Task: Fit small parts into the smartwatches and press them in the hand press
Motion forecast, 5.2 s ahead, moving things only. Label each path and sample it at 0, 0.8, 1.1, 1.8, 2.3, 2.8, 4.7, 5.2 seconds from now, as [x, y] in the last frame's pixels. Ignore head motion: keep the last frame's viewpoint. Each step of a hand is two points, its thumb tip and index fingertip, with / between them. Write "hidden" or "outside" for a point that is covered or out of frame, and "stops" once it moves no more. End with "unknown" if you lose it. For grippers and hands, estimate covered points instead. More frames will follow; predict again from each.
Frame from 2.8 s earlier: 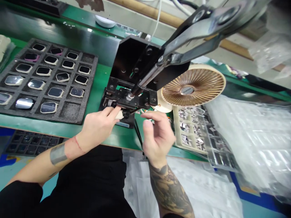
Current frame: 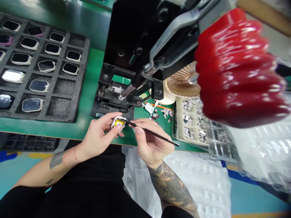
black tweezers: [152, 133] [159, 138] [153, 126] [140, 128] [134, 129] stops
cream smartwatch: [119, 123] [116, 120] [117, 121] [118, 125] [118, 128] [115, 129] [115, 127] hidden
left hand: [124, 126]/[124, 120] [121, 122]/[119, 111] [118, 117]/[119, 110] [122, 126]/[120, 121] [122, 130]/[119, 121] [120, 131]/[120, 126] [121, 130]/[118, 129] unknown
right hand: [134, 127]/[134, 124] [146, 134]/[148, 129] [142, 126]/[140, 122] [179, 139]/[179, 136] [194, 115]/[190, 109] [210, 118]/[203, 116] [124, 143]/[126, 130] outside

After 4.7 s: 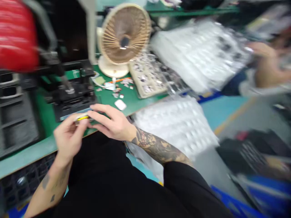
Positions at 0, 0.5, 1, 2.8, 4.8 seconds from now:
cream smartwatch: [82, 118] hidden hidden [90, 116] [73, 98]
cream watch back cover: hidden [187, 155] [183, 147] [89, 115] [73, 98]
right hand: [97, 126]/[90, 115] [181, 153]/[183, 151] [184, 148]/[181, 143] unknown

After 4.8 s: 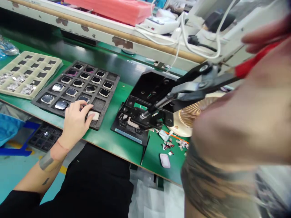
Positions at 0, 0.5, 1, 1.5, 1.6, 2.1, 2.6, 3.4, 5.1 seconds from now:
black tweezers: [145, 150] [145, 150] [187, 176] [168, 163] [161, 160] [153, 148] [164, 153] [174, 157] [150, 154]
cream smartwatch: [104, 93] [111, 107] [120, 129] [135, 139] [134, 138] [133, 138] [134, 136] [133, 142] hidden

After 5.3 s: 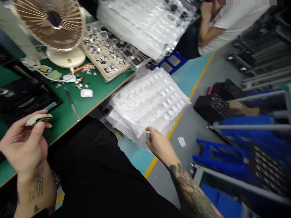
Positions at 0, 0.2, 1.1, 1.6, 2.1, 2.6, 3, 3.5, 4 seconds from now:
cream smartwatch: hidden [39, 117] [31, 115] [37, 114] [30, 117] [32, 120] [42, 120] [41, 121] [45, 115]
cream watch back cover: [148, 134] [143, 110] [30, 115] [36, 113] [29, 117] [31, 119] [41, 119] [41, 120] [44, 114]
right hand: [150, 138]/[146, 131] [143, 115]/[140, 108] [43, 116]/[20, 107] [22, 102]/[19, 96] unknown

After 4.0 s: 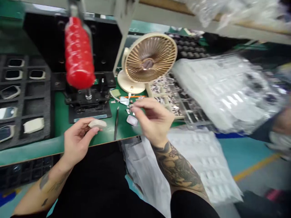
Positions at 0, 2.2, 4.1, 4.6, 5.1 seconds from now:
press lever with red handle: [79, 54] hidden hidden [127, 44] [127, 44]
black tweezers: [116, 124] [116, 124] [116, 124] [116, 124] [123, 128]
cream smartwatch: hidden [84, 104] [38, 107] [35, 108] [35, 108]
cream smartwatch: [97, 124] [82, 128] [88, 103] hidden hidden
cream smartwatch: [37, 74] [37, 74] [37, 74] [37, 73] [72, 106]
cream watch back cover: hidden [84, 103] [33, 107] stops
cream watch back cover: [97, 123] [82, 128] [87, 103] hidden hidden
left hand: [99, 127]/[96, 121] [84, 134]/[82, 119] [27, 106]/[29, 97] [41, 68]/[42, 74] unknown
right hand: [133, 106]/[135, 103] [103, 76]/[100, 69] unknown

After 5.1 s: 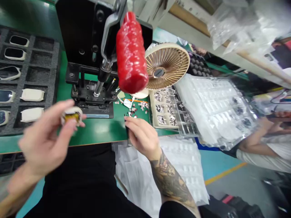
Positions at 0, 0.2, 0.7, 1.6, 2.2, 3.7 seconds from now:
black tweezers: [127, 130] [149, 128] [130, 129] [135, 124] [171, 140] [116, 122]
cream smartwatch: [80, 100] [98, 121] [99, 122] [96, 119] [93, 117] [101, 125]
right hand: [127, 128]/[122, 124] [133, 126]/[140, 123] [116, 126]/[117, 122] [124, 126]/[125, 122] [174, 137]/[164, 136] [169, 97]/[164, 96]

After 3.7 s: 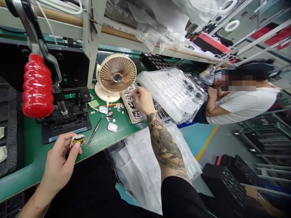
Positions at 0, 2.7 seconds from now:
left hand: [80, 142]/[77, 137] [79, 140]/[72, 128]
right hand: [135, 95]/[132, 95] [171, 156]/[167, 148]

